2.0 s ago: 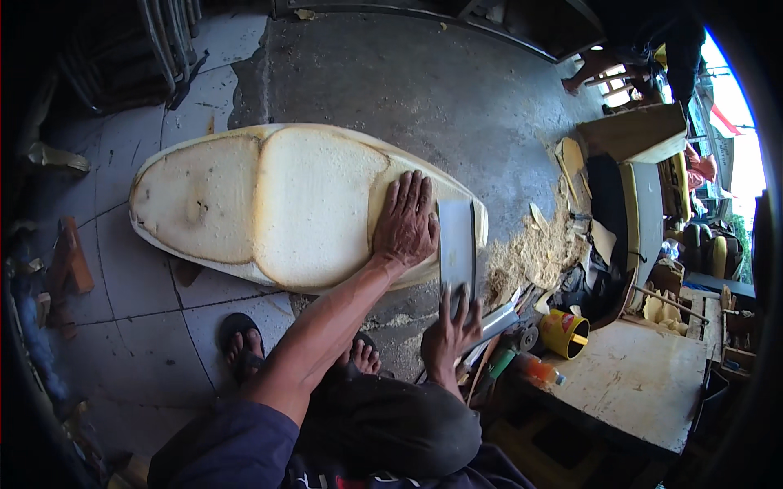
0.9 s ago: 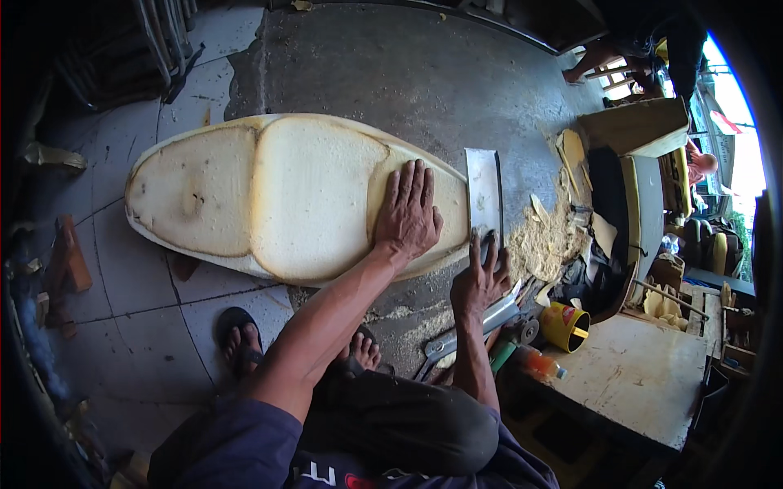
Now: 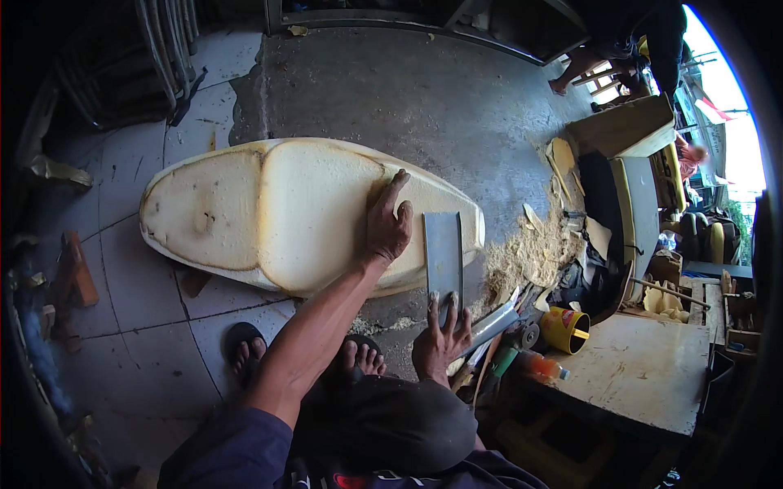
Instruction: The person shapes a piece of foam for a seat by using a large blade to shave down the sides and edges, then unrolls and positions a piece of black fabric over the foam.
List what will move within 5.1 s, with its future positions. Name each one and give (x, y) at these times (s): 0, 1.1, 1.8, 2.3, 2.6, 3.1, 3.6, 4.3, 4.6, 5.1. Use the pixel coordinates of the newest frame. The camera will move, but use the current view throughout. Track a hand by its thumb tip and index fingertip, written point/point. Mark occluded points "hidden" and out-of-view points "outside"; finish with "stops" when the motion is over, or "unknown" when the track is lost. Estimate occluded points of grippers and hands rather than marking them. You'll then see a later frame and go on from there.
cream foam motorcycle seat: (313, 216) (313, 216) (314, 195) (327, 153) stops
large flat steel blade: (443, 263) (472, 220) (476, 208) (411, 286) (401, 261) (409, 245) (407, 248) (408, 263) (403, 229) (402, 289)
left hand: (406, 199)/(404, 171) (418, 210)/(421, 184) (412, 216)/(417, 194) (386, 211)/(385, 190) (381, 209)/(381, 189) (387, 214)/(386, 190) (386, 214)/(385, 191) (385, 221)/(387, 200) (382, 218)/(384, 195) (378, 212)/(381, 191)
right hand: (442, 296)/(440, 261) (465, 296)/(465, 262) (469, 259)/(473, 227) (401, 335)/(415, 314) (396, 314)/(405, 294) (404, 302)/(412, 282) (407, 316)/(412, 298) (410, 316)/(411, 298) (407, 293)/(406, 275) (402, 336)/(404, 318)

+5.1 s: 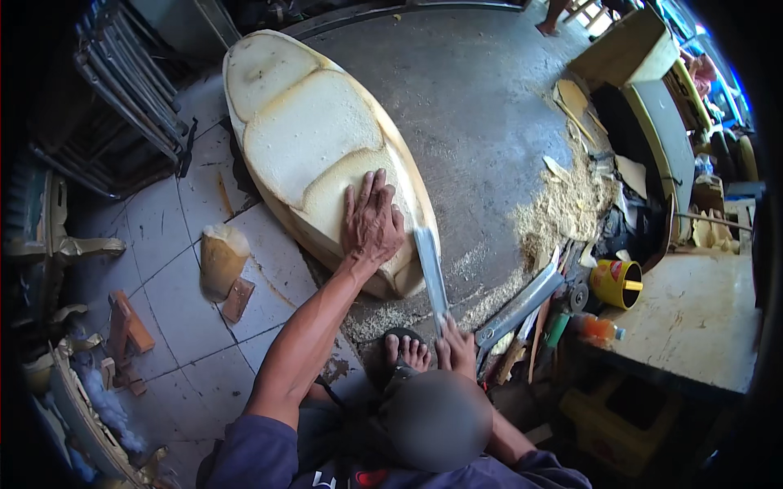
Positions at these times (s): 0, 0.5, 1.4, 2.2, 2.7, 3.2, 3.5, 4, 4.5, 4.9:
large flat steel blade: (432, 279) (424, 208) (434, 289) (435, 234) (436, 259) (434, 267) (441, 294) (424, 198) (437, 248) (434, 272)
right hand: (440, 326)/(439, 307) (439, 278)/(436, 263) (439, 337)/(439, 322) (442, 300)/(442, 284) (443, 310)/(442, 292) (444, 312)/(441, 292) (447, 330)/(443, 311) (440, 270)/(437, 253) (450, 292)/(447, 280) (445, 314)/(442, 299)

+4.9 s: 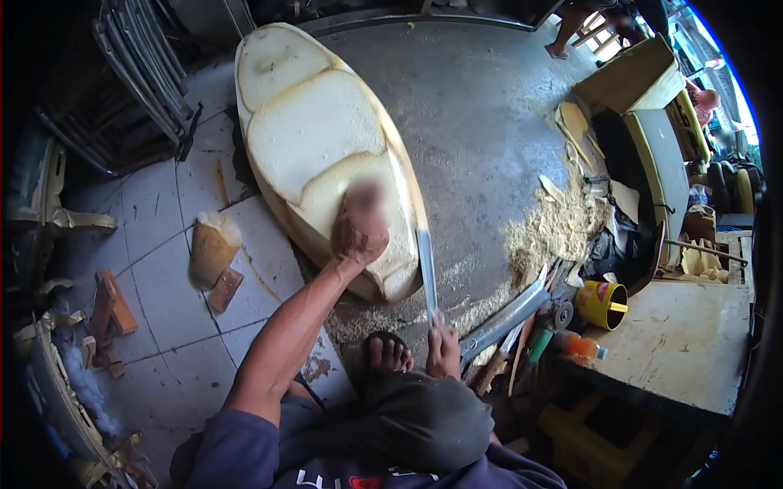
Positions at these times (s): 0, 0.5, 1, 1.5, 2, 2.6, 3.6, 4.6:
cream foam motorcycle seat: (330, 160) (337, 161) (327, 160) (326, 166) (332, 156) (384, 162) (392, 154) (390, 153)
large flat steel blade: (428, 279) (514, 271) (410, 324) (558, 220) (480, 279) (411, 221) (353, 246) (533, 275)
left hand: (377, 211)/(384, 190) (423, 202)/(408, 180) (366, 292)/(379, 282) (372, 318)/(379, 312) (410, 223)/(387, 180) (358, 266)/(347, 223) (346, 264)/(288, 235) (360, 239)/(300, 212)
right hand: (434, 322)/(433, 306) (494, 323)/(508, 303) (434, 351)/(434, 337) (542, 250)/(543, 254) (480, 304)/(478, 310) (438, 287)/(442, 258) (423, 283)/(389, 269) (518, 292)/(546, 289)

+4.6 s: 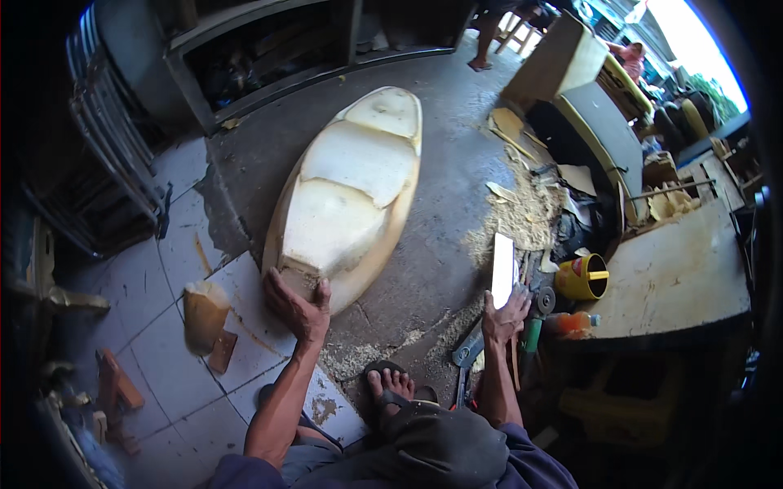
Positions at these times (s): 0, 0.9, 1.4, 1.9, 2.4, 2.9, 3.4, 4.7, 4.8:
cream foam motorcycle seat: (346, 202) (372, 169) stops
large flat steel blade: (503, 274) (562, 298) stops
left hand: (335, 282)/(278, 268) outside/(492, 425) unknown
right hand: (494, 295)/(521, 284) (534, 418)/(500, 369) (492, 452)/(481, 405) (690, 378)/(678, 370) (701, 310)/(686, 314) (702, 314)/(700, 315) (701, 316)/(694, 323) unknown

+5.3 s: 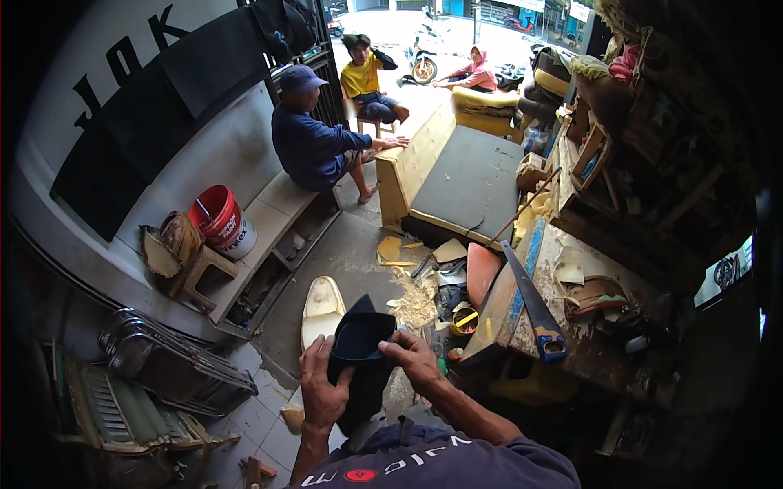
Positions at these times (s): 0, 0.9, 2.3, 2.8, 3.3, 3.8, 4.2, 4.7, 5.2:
black fabric sheet: (362, 348) (331, 349) (478, 229) (416, 295) (392, 284) (389, 261) (397, 278) stops
left hand: (351, 368)/(334, 341) (339, 366)/(336, 360) (359, 339)/(360, 337) (316, 365)/(315, 370) (302, 351)/(301, 357) (302, 331)/(302, 335) (315, 323)/(313, 330) (310, 321)/(306, 326) (324, 300)/(329, 307)
right hand: (381, 342)/(390, 352) (361, 342)/(367, 351) (552, 216)/(542, 207) (514, 265)/(514, 258) (489, 249)/(485, 254) (478, 231)/(474, 241) (504, 244)/(498, 255) (487, 233)/(482, 245) (472, 280)/(475, 285)

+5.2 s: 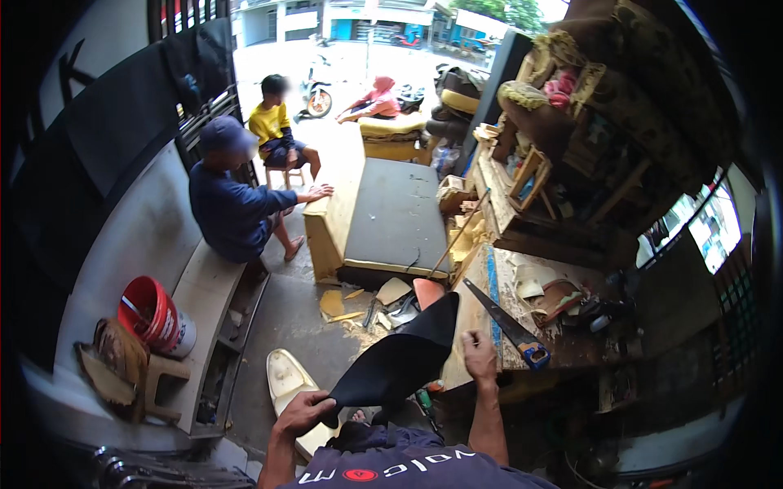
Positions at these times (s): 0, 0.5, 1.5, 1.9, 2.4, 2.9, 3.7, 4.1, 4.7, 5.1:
black fabric sheet: (398, 358) (303, 371) (359, 388) (357, 418) (349, 419) (305, 382) (305, 394) stops
left hand: (332, 403)/(337, 406) (289, 324)/(298, 321) (415, 397)/(388, 366) (314, 421)/(316, 422) (234, 462)/(240, 471) (180, 379)/(189, 385) outside (375, 487)/(369, 487) (375, 488)/(372, 484) (366, 469)/(362, 466)
right hand: (466, 333)/(466, 334) (388, 381)/(384, 360) (415, 401)/(416, 390) (446, 398)/(436, 386) (468, 377)/(467, 367) (358, 335)/(349, 327) (390, 488)/(385, 481) (487, 436)/(483, 435) outside (470, 460)/(468, 457)

